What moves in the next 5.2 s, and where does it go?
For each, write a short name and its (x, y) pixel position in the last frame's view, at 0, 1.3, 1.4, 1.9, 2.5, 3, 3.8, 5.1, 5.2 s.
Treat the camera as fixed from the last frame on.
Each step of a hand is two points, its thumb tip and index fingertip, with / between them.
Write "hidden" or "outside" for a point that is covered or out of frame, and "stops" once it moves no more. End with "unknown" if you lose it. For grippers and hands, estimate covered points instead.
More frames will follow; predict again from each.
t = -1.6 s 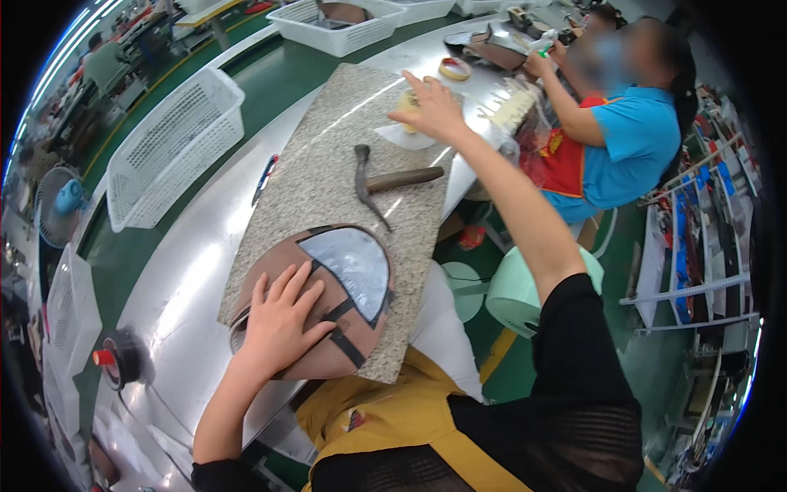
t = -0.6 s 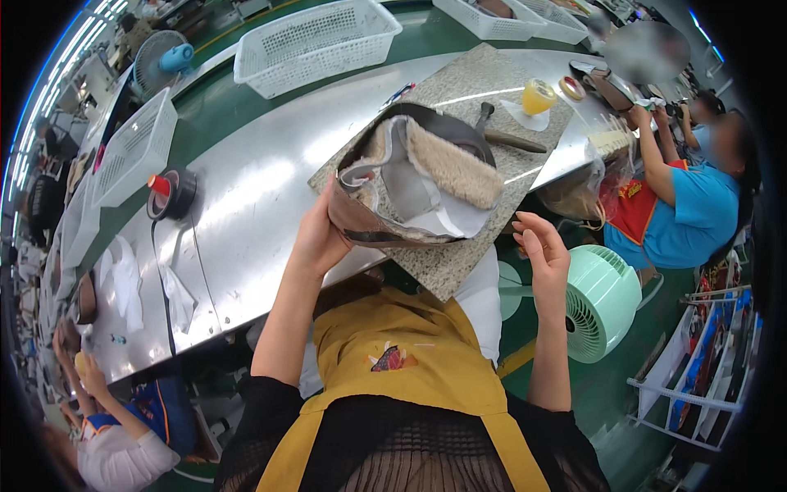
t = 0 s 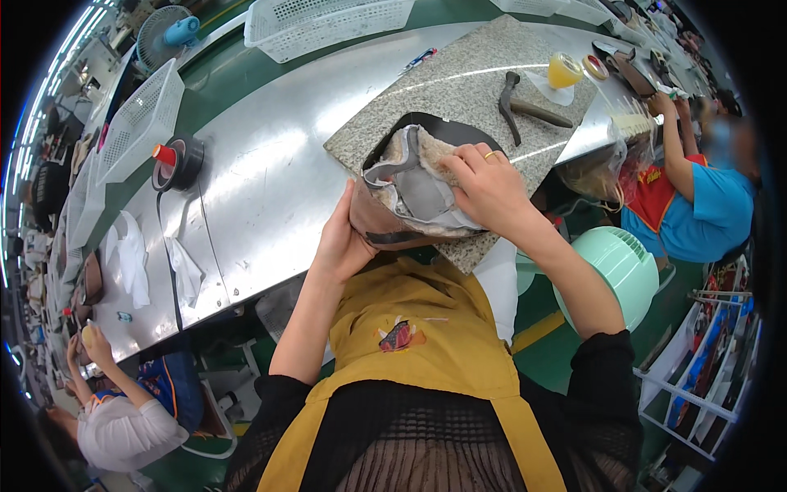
brown boot upper with black straps: (421, 184) (423, 186) (423, 190) (424, 198) (431, 207) (442, 200) (434, 153) (451, 191) (462, 203)
left hand: (349, 186)/(382, 172) (476, 213)/(477, 194) (470, 212)/(477, 193) (472, 208)/(479, 197) (413, 120)/(408, 112) (403, 161)/(409, 120) (412, 246)/(436, 225) (408, 229)/(399, 151) (415, 227)/(414, 155)
right hand: (460, 182)/(449, 162) (507, 178)/(509, 179) (503, 181)/(502, 177) (515, 175)/(521, 175) (524, 176)/(522, 180) (498, 160)/(501, 162) (568, 163)/(552, 168) (452, 316)/(448, 266) (466, 341)/(461, 302)

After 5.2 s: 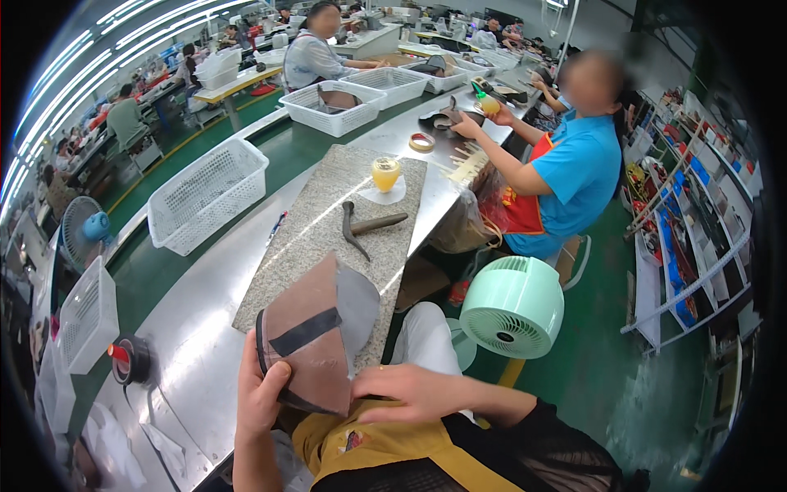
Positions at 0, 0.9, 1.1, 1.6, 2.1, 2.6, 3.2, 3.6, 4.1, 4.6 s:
brown boot upper with black straps: (312, 337) (406, 389) (402, 384) (413, 398) (409, 390) (396, 390) (394, 377) (390, 374) stops
left hand: (288, 365)/(275, 319) (368, 376)/(371, 386) (372, 386)/(368, 384) (388, 399)/(386, 392) (378, 394)/(374, 389) (376, 382)/(373, 375) (377, 363)/(373, 357) (377, 355)/(376, 349) (375, 349)/(374, 344) (372, 356)/(375, 346)
right hand: (365, 422)/(350, 399) (412, 362)/(421, 349) (402, 365)/(410, 350) (405, 384)/(411, 371) (425, 368)/(419, 363) (398, 372)/(395, 364) (395, 350)/(396, 346) (393, 343)/(392, 340) (392, 336)/(391, 332) (372, 253)/(365, 239)

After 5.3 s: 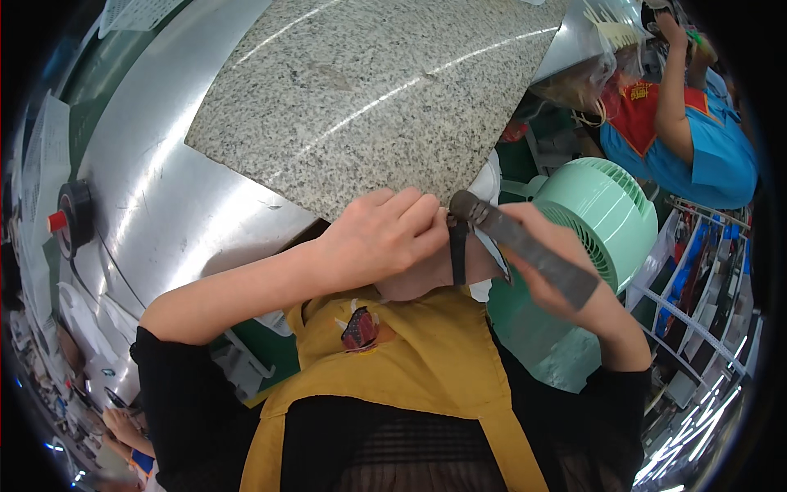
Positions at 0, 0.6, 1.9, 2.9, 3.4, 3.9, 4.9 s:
brown boot upper with black straps: (437, 264) (437, 264) (435, 261) (421, 268) (416, 264) (407, 273) (402, 269)
hammer with wooden handle: (516, 242) (504, 245) (515, 248) (485, 255) (482, 249) (461, 260) (462, 257)
left hand: (420, 226)/(438, 219) (415, 224)/(427, 217) (396, 232)/(415, 221) (376, 243)/(400, 226) (369, 244)/(390, 227) (374, 238)/(386, 230) (357, 241)/(366, 235)
right hand: (510, 256)/(494, 216) (492, 260)/(481, 221) (488, 266)/(471, 220) (475, 270)/(451, 227) (462, 263)/(454, 228) (448, 274)/(440, 242) (445, 261)/(427, 238)

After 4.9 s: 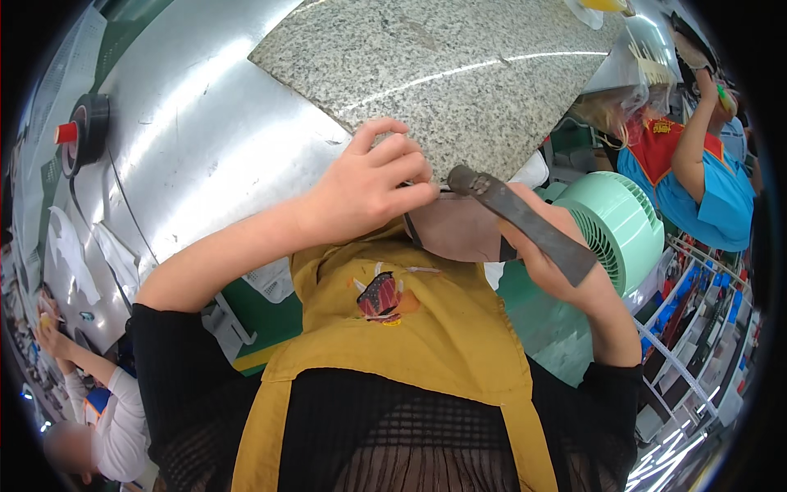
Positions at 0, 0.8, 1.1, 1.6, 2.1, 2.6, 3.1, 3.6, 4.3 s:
brown boot upper with black straps: (453, 229) (460, 231) (468, 237) (463, 246) (462, 239) (466, 236) (455, 241) (460, 240) (471, 239)
hammer with wooden handle: (521, 221) (540, 210) (551, 231) (524, 253) (527, 241) (542, 236) (505, 253) (525, 225) (559, 243)
left hand: (410, 193)/(424, 188) (431, 194)/(434, 190) (457, 198)/(463, 193) (433, 210)/(452, 201) (428, 205)/(444, 200) (422, 209)/(439, 201) (422, 202)/(439, 194) (429, 200)/(435, 194) (443, 211)/(462, 204)
right hand: (505, 223)/(491, 198) (520, 227)/(508, 212) (532, 241)/(522, 216) (518, 244)/(511, 229) (513, 259)/(506, 211) (513, 246)/(502, 204) (493, 262)/(487, 219) (506, 240)/(498, 226) (531, 243)/(526, 229)

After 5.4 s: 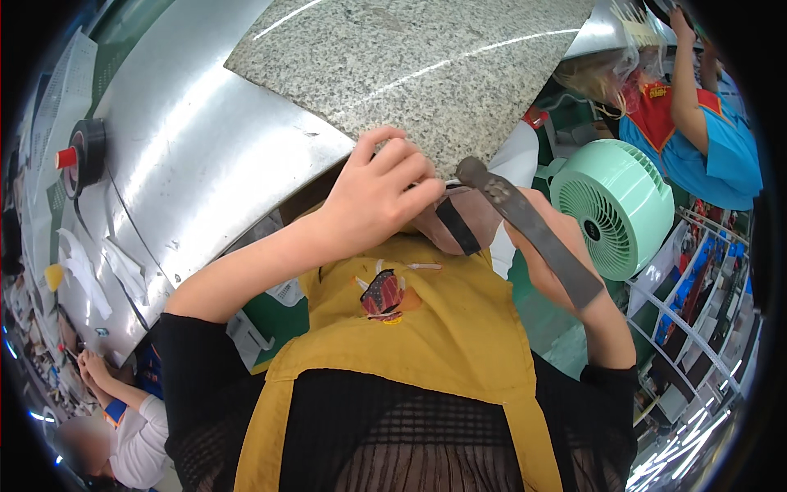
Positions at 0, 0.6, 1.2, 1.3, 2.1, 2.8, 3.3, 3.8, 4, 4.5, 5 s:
brown boot upper with black straps: (455, 221) (455, 223) (457, 223) (457, 223) (454, 221) (456, 214) (444, 216) (468, 204) (477, 198) (480, 194) (484, 210)
hammer with wooden handle: (529, 226) (573, 185) (542, 210) (549, 209) (539, 215) (480, 64) stops
left hand: (421, 192)/(433, 183) (446, 184)/(457, 179) (424, 200)/(450, 186) (423, 200)/(449, 186) (419, 200)/(438, 190) (421, 189)/(431, 178) (428, 181)/(435, 173) (423, 183)/(426, 176) (417, 185)/(421, 178) (407, 187)/(406, 180) (431, 200)/(429, 187)
right hand: (511, 225)/(499, 191) (537, 205)/(529, 177) (528, 240)/(504, 191) (530, 238)/(507, 188) (513, 219)/(504, 195) (533, 91)/(536, 72) (418, 176)/(415, 168) (507, 177)/(507, 174) (498, 181)/(498, 178) (490, 216)/(489, 214) (486, 166)/(485, 157)

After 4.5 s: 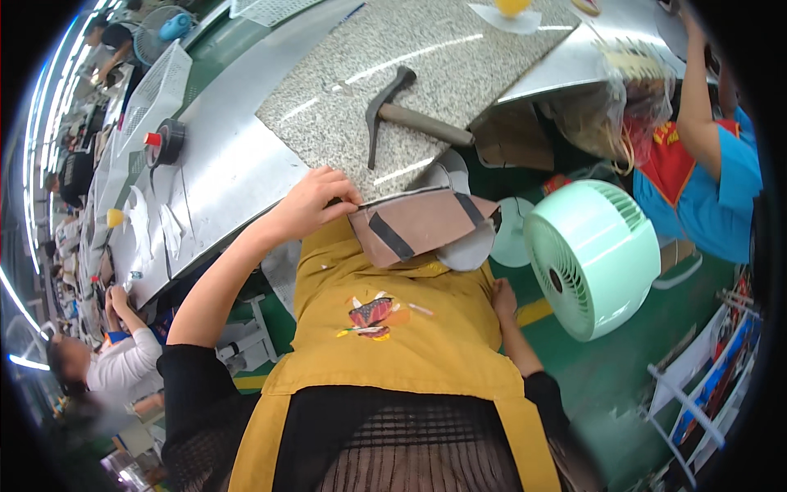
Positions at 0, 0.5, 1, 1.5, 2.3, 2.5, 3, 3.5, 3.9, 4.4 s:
brown boot upper with black straps: (421, 225) (406, 231) (387, 240) (382, 246) (386, 228) (386, 229) (383, 234) (386, 234) (381, 232) (373, 230)
hammer with wooden handle: (398, 116) (398, 116) (398, 116) (398, 116) (398, 116) (410, 117) (433, 200) (430, 200) (421, 208) (406, 228)
left hand: (353, 208)/(355, 203) (360, 216)/(365, 209) (383, 208)/(391, 199) (394, 217)/(407, 210) (381, 202)/(384, 193) (382, 200)/(388, 193) (377, 208)/(386, 199) (374, 211)/(385, 200) (366, 212)/(377, 201) (361, 207)/(373, 197)
right hand: (496, 279)/(498, 279) (490, 226)/(491, 218) (501, 197)/(500, 193) (501, 163)/(497, 149) (417, 166)/(421, 141) (411, 131)/(421, 106) (436, 212)/(429, 190) (427, 232)/(413, 187) (420, 235)/(414, 193) (415, 243)/(400, 200)

